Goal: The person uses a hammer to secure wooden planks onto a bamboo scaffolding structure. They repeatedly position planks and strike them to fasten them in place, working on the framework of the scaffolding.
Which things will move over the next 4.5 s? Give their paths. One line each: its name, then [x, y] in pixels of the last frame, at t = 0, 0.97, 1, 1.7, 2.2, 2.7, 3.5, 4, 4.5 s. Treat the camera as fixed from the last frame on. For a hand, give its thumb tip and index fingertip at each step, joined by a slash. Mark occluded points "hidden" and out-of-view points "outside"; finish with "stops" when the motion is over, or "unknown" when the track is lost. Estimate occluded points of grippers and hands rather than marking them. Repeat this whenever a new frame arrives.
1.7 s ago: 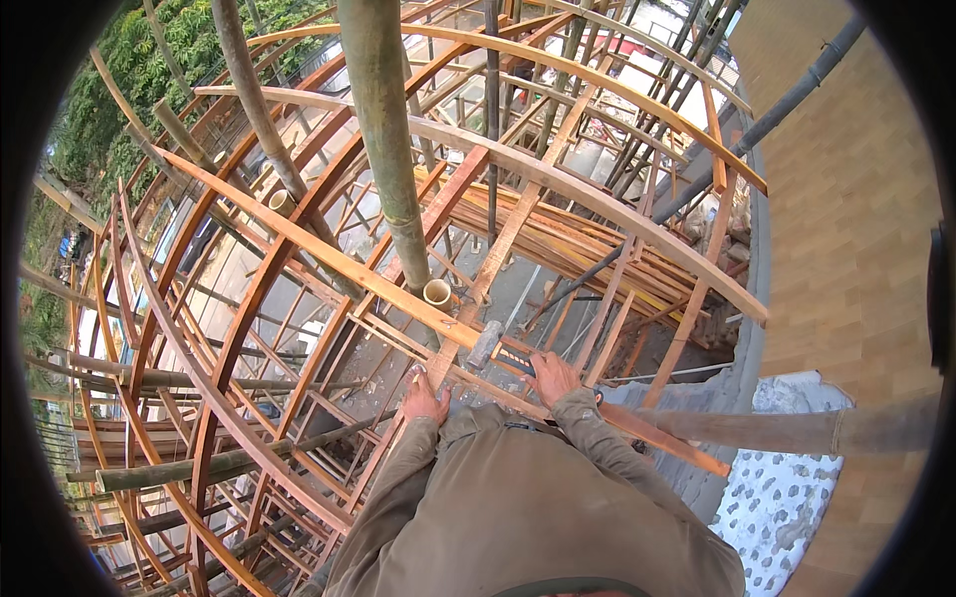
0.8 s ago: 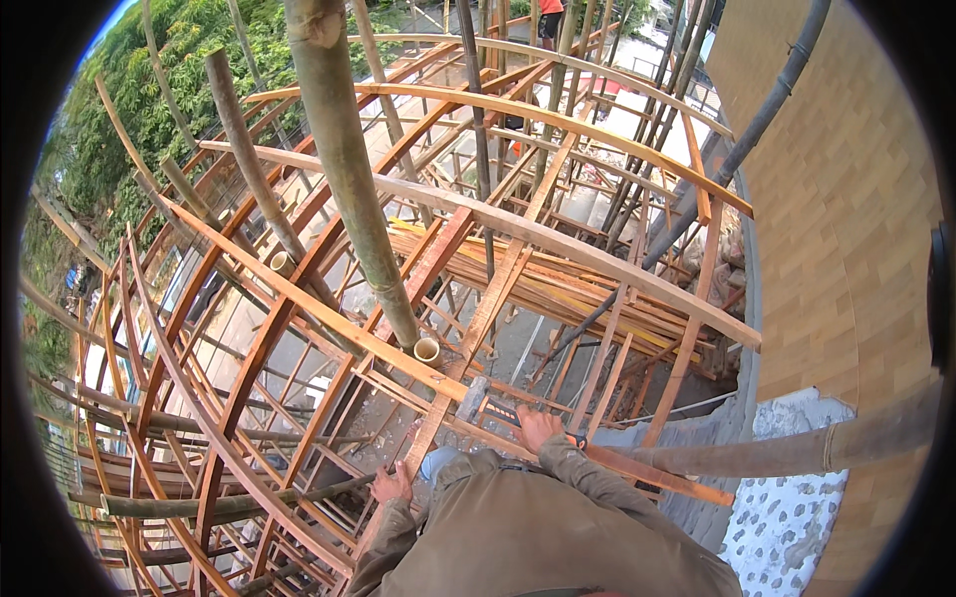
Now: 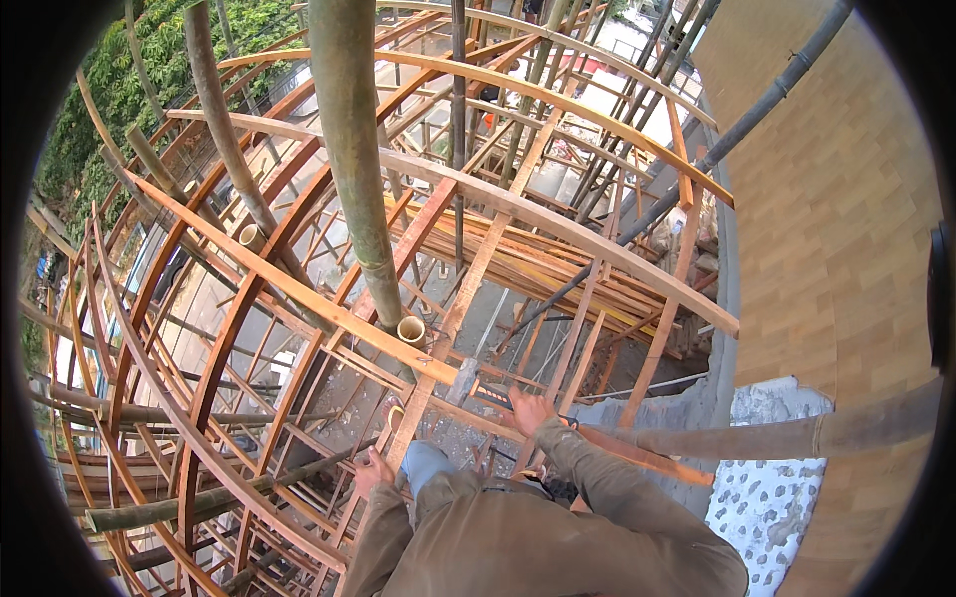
sledge hammer with black and orange handle: [485, 391] [504, 403] [504, 398] [499, 390] [500, 375] stops
long pale pinkish wooden plank: [166, 401] [166, 401] [166, 401] [166, 401] [166, 401] [166, 401] [188, 451] [180, 445] [190, 456]
left hand: [371, 448]/[368, 464] [380, 456]/[380, 472] [380, 454]/[381, 470] [382, 448]/[382, 466] [380, 460]/[366, 461] [378, 514]/[362, 517] [322, 525]/[327, 531] [323, 524]/[313, 539] [323, 523]/[315, 536]
right hand: [504, 415]/[515, 396] [516, 423]/[524, 401] [516, 422]/[524, 401] [514, 412]/[524, 393] [515, 403]/[527, 385] stops

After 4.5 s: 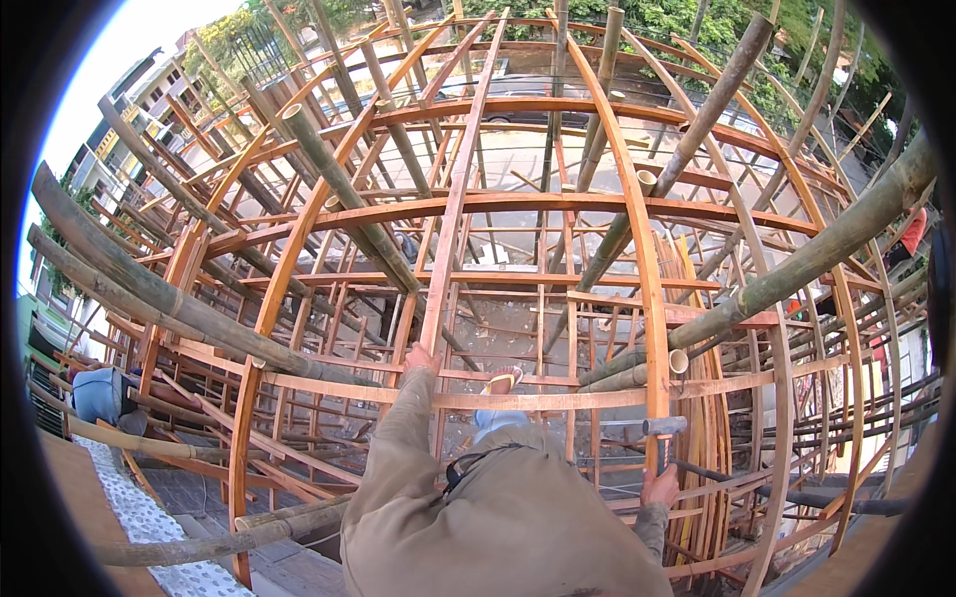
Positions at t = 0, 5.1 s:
long pale pinkish wooden plank: [453, 209] [441, 322]
left hand: [441, 356]/[421, 351] [382, 372]/[374, 399]
right hand: [647, 474]/[667, 472] [654, 459]/[680, 448]

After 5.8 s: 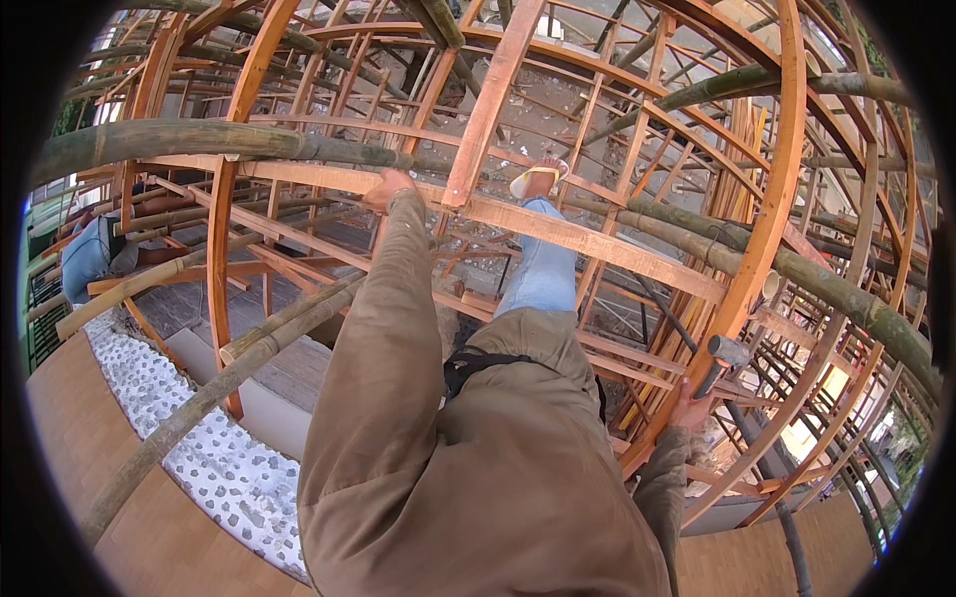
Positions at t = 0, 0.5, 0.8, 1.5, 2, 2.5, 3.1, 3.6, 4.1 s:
sledge hammer with black and orange handle: [714, 372] [712, 382] [714, 383] [718, 370] [727, 363] [675, 339] [599, 274] [608, 269] [623, 267]
left hand: [385, 172]/[379, 194] [369, 176]/[373, 193] [367, 178]/[367, 195] [373, 164]/[366, 182] [387, 171]/[381, 196] [400, 170]/[387, 200] [403, 165]/[387, 201] [392, 190]/[392, 198] [214, 180]/[214, 176]
right hand: [687, 380]/[711, 384] [686, 386]/[709, 393] [687, 388]/[709, 396] [691, 384]/[705, 387] [704, 371]/[717, 372] [648, 354]/[658, 369] [581, 293]/[591, 301] [586, 292]/[597, 301] [602, 288]/[611, 296]

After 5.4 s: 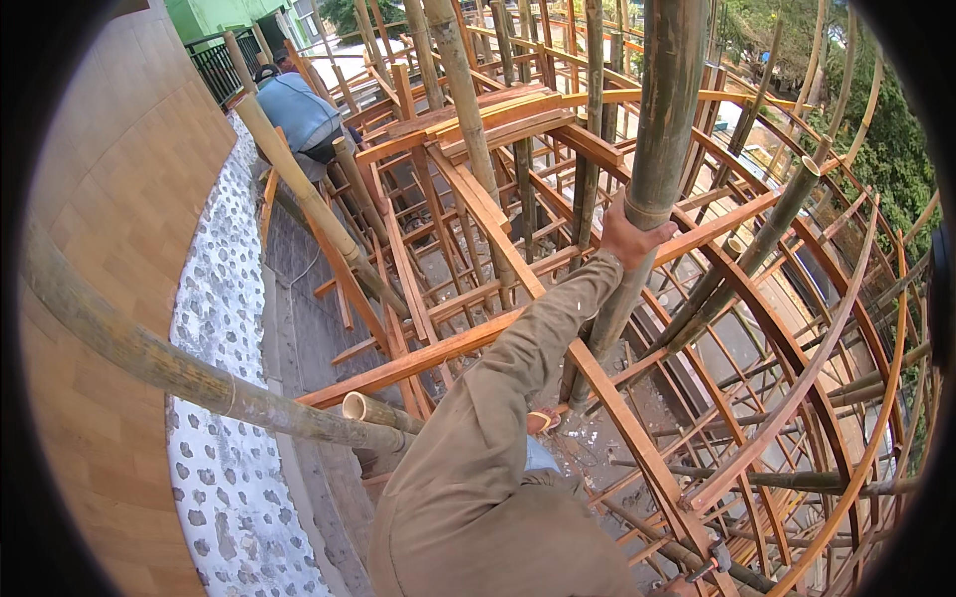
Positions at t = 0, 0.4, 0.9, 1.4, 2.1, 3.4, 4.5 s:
left hand: [670, 228]/[652, 194] [667, 224]/[652, 197] [659, 217]/[640, 185] [662, 218]/[644, 187] [672, 224]/[652, 193] [679, 229]/[653, 194] [648, 213]/[628, 179]

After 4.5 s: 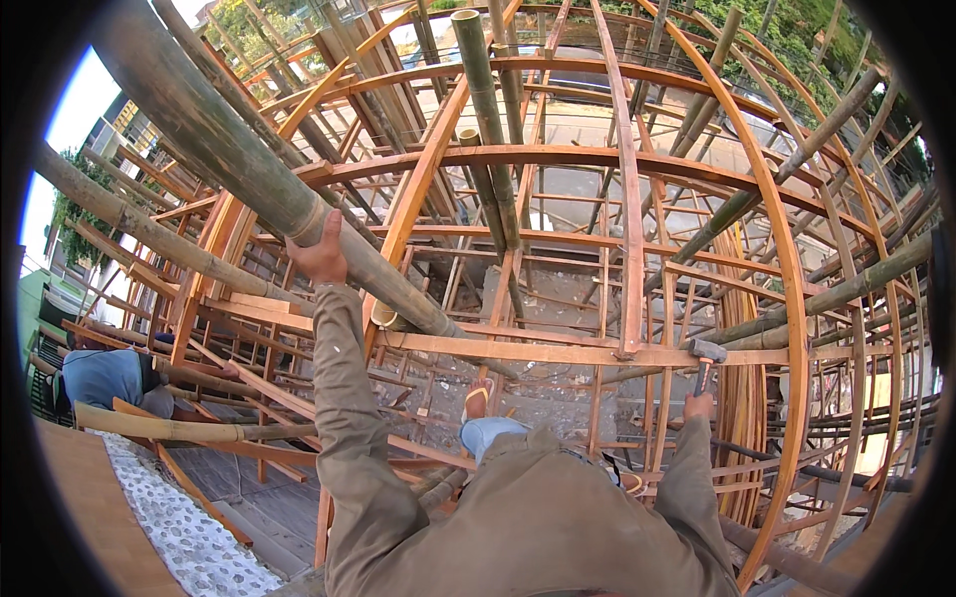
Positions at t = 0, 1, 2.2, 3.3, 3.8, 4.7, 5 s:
sledge hammer with black and orange handle: [704, 370] [699, 372] [692, 377] [733, 381] [816, 344] [806, 361] [805, 366]
left hand: [334, 211]/[301, 203] [325, 216]/[298, 208] [321, 215]/[302, 209] [321, 208]/[295, 203] [308, 215]/[303, 211] [301, 217]/[294, 211] [300, 218]/[293, 211]
right hand: [687, 394]/[698, 398] [684, 394]/[692, 399] [671, 393]/[674, 399] [692, 397]/[692, 408] [794, 354]/[791, 361] [784, 379]/[804, 377] [732, 406]/[755, 403]

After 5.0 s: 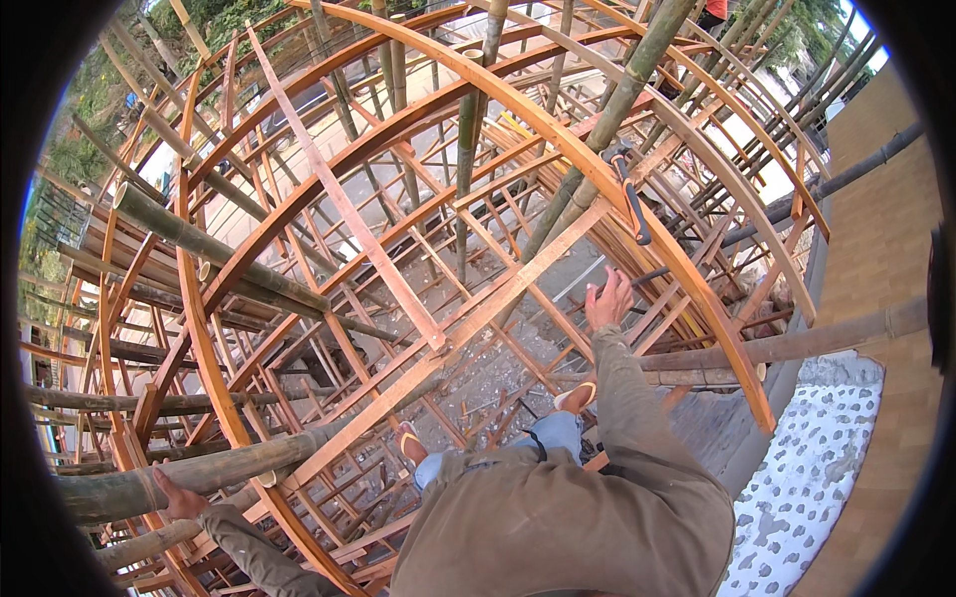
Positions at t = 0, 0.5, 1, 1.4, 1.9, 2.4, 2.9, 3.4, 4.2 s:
left hand: [157, 470]/[151, 465] [158, 468]/[153, 465] [162, 472]/[151, 476] [169, 481]/[152, 487] [178, 478]/[160, 494] [388, 371]/[362, 370] [390, 373]/[368, 374] stops
right hand: [591, 288]/[609, 267] [554, 373]/[566, 365] [465, 278]/[478, 273] [461, 290]/[479, 280] [466, 289]/[485, 279] [470, 283]/[487, 274] [424, 310]/[429, 308] [435, 308]/[439, 300] [426, 295]/[436, 291]

